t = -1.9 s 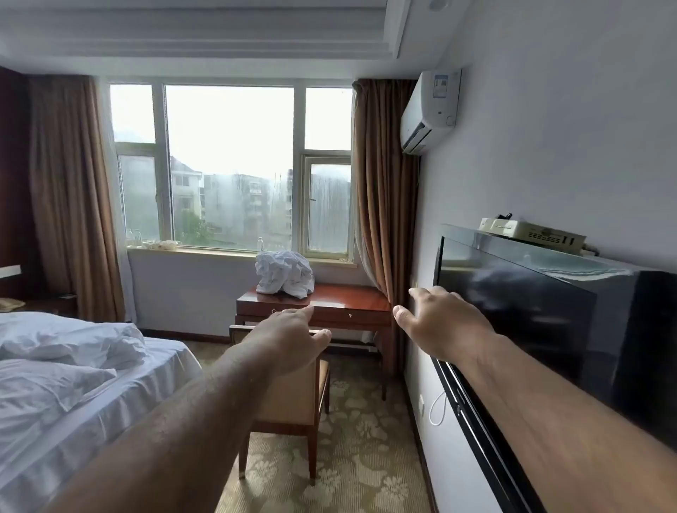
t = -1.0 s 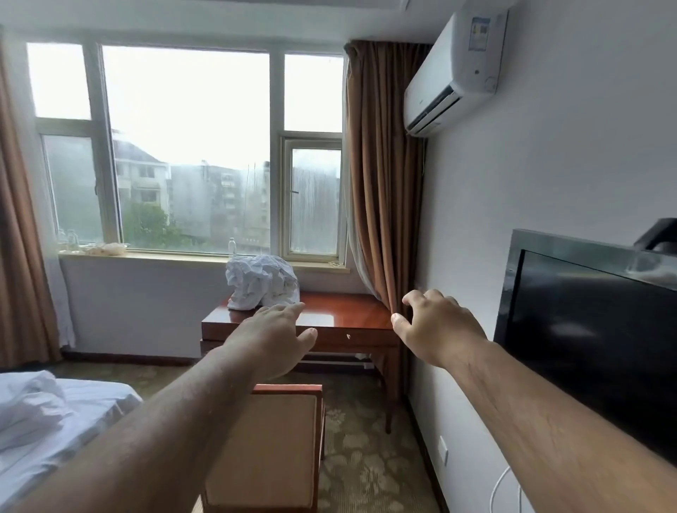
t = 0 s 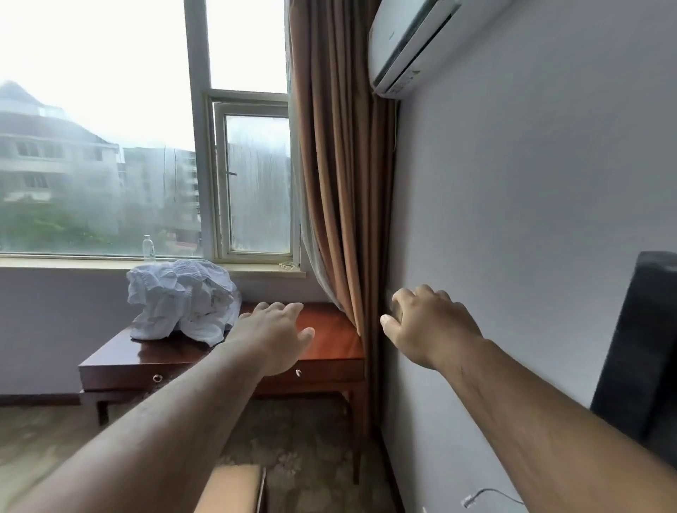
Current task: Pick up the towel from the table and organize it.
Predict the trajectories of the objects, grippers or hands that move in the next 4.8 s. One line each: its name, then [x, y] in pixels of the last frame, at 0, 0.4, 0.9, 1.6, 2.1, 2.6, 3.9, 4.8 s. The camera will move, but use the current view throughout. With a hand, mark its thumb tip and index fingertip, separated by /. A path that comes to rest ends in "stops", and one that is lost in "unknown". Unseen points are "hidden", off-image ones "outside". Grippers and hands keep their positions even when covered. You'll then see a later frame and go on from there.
bundle of white towels with red logo: [184, 296] [184, 296] [184, 296] [184, 296] [184, 296] [184, 291] [211, 271] [283, 306]
left hand: [312, 322]/[302, 295] [295, 279]/[288, 264] [264, 275]/[256, 266] [255, 277]/[246, 273] [235, 266]/[229, 262] [186, 266]/[167, 261] [218, 248]/[214, 249] [275, 276]/[275, 275]
right hand: [383, 311]/[397, 300] [343, 268]/[354, 262] [299, 263]/[305, 261] [282, 270]/[286, 270] [260, 263]/[263, 264] [205, 266]/[217, 267] [231, 244]/[232, 249] [293, 276]/[298, 271]

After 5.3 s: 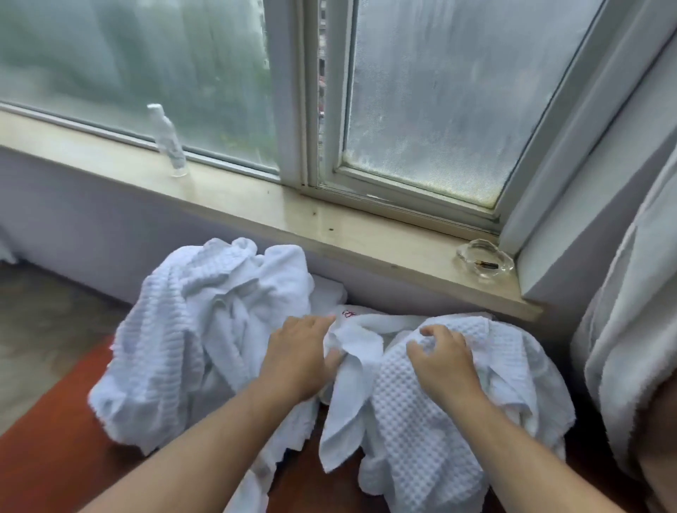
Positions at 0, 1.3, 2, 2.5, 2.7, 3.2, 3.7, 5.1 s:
bundle of white waffle towels: [206, 333] [231, 322] [492, 430] [433, 425] [438, 419] [462, 419] [389, 470] [389, 470]
bundle of white terry towels: hidden hidden [238, 365] [238, 365] [238, 365] [238, 365] [238, 365] [257, 366]
left hand: [338, 343]/[333, 307] [208, 340]/[199, 289] [539, 495]/[518, 423] [456, 438]/[409, 341] [458, 417]/[421, 338] [499, 386]/[467, 335] [433, 351]/[426, 328] [224, 340]/[230, 324]
right hand: [412, 343]/[419, 331] [281, 307]/[290, 301] [666, 453]/[636, 427] [493, 403]/[542, 378] [491, 385]/[536, 367] [538, 366]/[551, 374] [523, 364]/[530, 334] [273, 296]/[281, 307]

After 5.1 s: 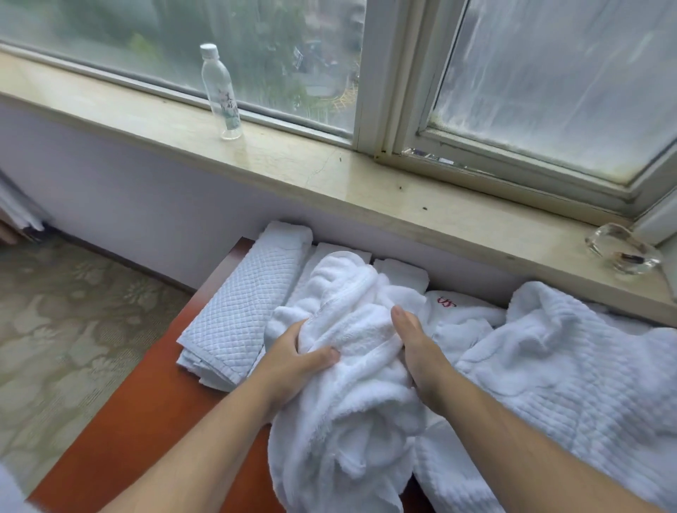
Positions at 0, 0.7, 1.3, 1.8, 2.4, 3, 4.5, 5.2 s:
bundle of white terry towels: [349, 370] outside outside [626, 375] [625, 363] [632, 377] [676, 352] [676, 352]
white towel with red flower emblem: hidden hidden hidden hidden hidden [649, 426] [670, 437] [601, 417]
left hand: [340, 356]/[331, 329] outside outside [571, 401]/[617, 336] [580, 414]/[595, 331] [531, 471]/[486, 362] [545, 443]/[533, 362] [512, 406]/[522, 373]
right hand: [394, 301]/[383, 307] outside outside outside outside [639, 425]/outside [643, 445]/[673, 412] [614, 449]/[647, 423]

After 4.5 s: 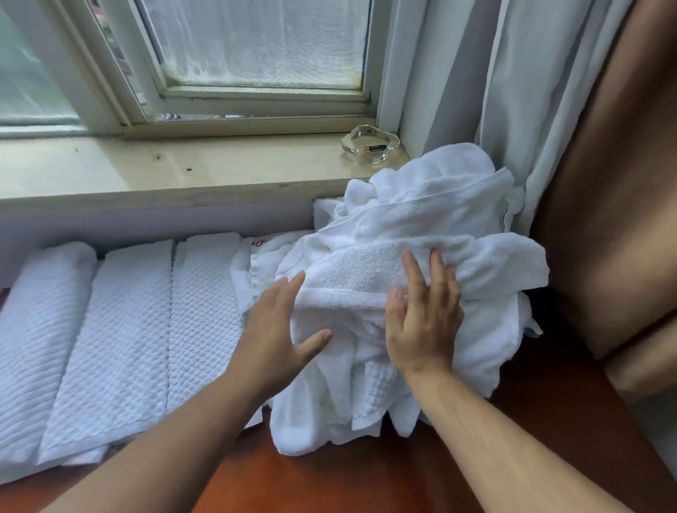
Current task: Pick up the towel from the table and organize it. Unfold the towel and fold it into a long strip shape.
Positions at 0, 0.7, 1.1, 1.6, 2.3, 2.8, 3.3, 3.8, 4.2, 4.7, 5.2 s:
white towel with red flower emblem: [407, 273] [376, 284] [372, 317] outside [364, 472] [374, 467] outside outside outside outside outside
left hand: [331, 330]/[301, 266] [325, 314]/[316, 281] [319, 342]/[294, 311] outside [324, 500]/[300, 426] [310, 496]/[298, 449] outside outside outside outside/[230, 485] outside/[236, 473]
right hand: [396, 290]/[409, 252] [388, 305]/[402, 271] [381, 335]/[396, 324] outside [344, 479]/[373, 436] [346, 477]/[368, 433] outside outside [323, 502]/[305, 470] outside/[339, 484] outside/[390, 482]

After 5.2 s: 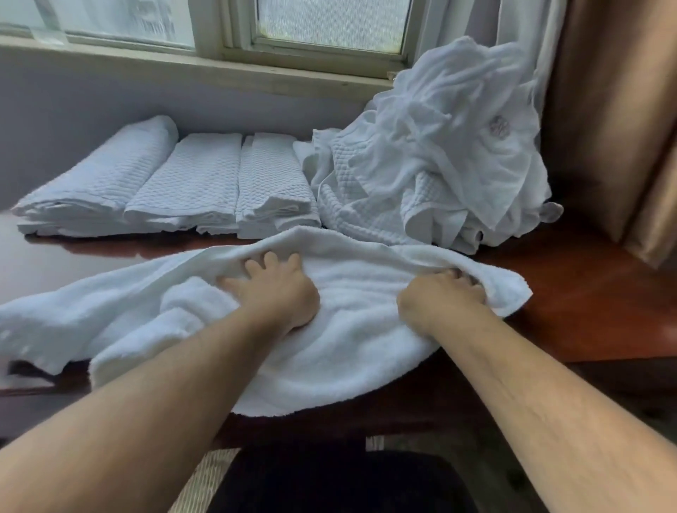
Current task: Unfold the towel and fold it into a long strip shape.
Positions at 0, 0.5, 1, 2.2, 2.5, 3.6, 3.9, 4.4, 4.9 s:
white towel with red flower emblem: [296, 323] [293, 328] [296, 316] [305, 313] [301, 320] [317, 330] [325, 334] [314, 339] [295, 342]
left hand: [290, 285]/[292, 267] [326, 277]/[322, 263] [402, 305]/[395, 274] [384, 274]/[386, 278] [384, 284]/[377, 290] [386, 292]/[381, 264] [358, 280]/[356, 264] [294, 290]/[292, 267] [211, 304]/[172, 271]
right hand: [417, 299]/[439, 285] [426, 269]/[414, 270] [495, 277]/[516, 305] [494, 192]/[469, 214] [459, 264]/[445, 275] [491, 258]/[500, 236] [416, 288]/[451, 286] [374, 276]/[387, 259] [266, 290]/[270, 275]

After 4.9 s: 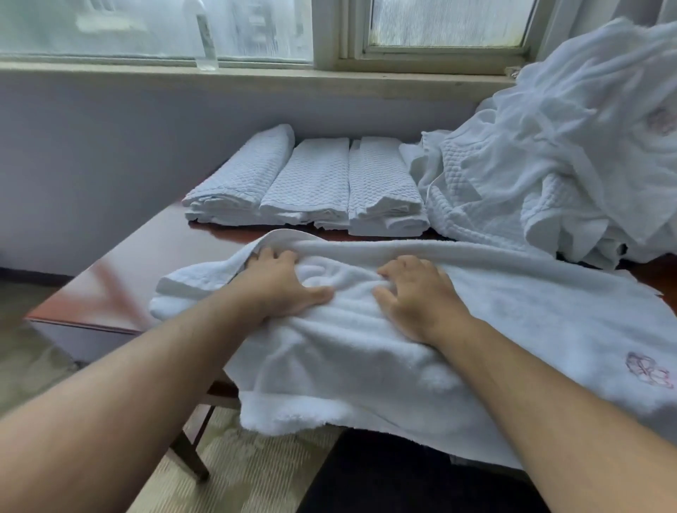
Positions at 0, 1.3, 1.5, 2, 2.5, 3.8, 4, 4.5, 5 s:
white towel with red flower emblem: [402, 338] [389, 319] [387, 318] [384, 320] [379, 332] [404, 336] [421, 340] [424, 341] [446, 330]
left hand: [330, 291]/[295, 259] [237, 261]/[244, 275] [238, 241]/[267, 256] [217, 277]/[208, 273] [214, 286]/[178, 286] [323, 303]/[317, 272] [358, 325]/[333, 272] [407, 276]/[400, 252] [499, 272]/[491, 243]
right hand: [378, 284]/[380, 271] [304, 277]/[290, 270] [311, 273]/[294, 268] [313, 282]/[305, 284] [322, 277]/[320, 279] [419, 258]/[428, 274] [443, 281]/[473, 267] [470, 267]/[485, 296] [576, 260]/[579, 289]

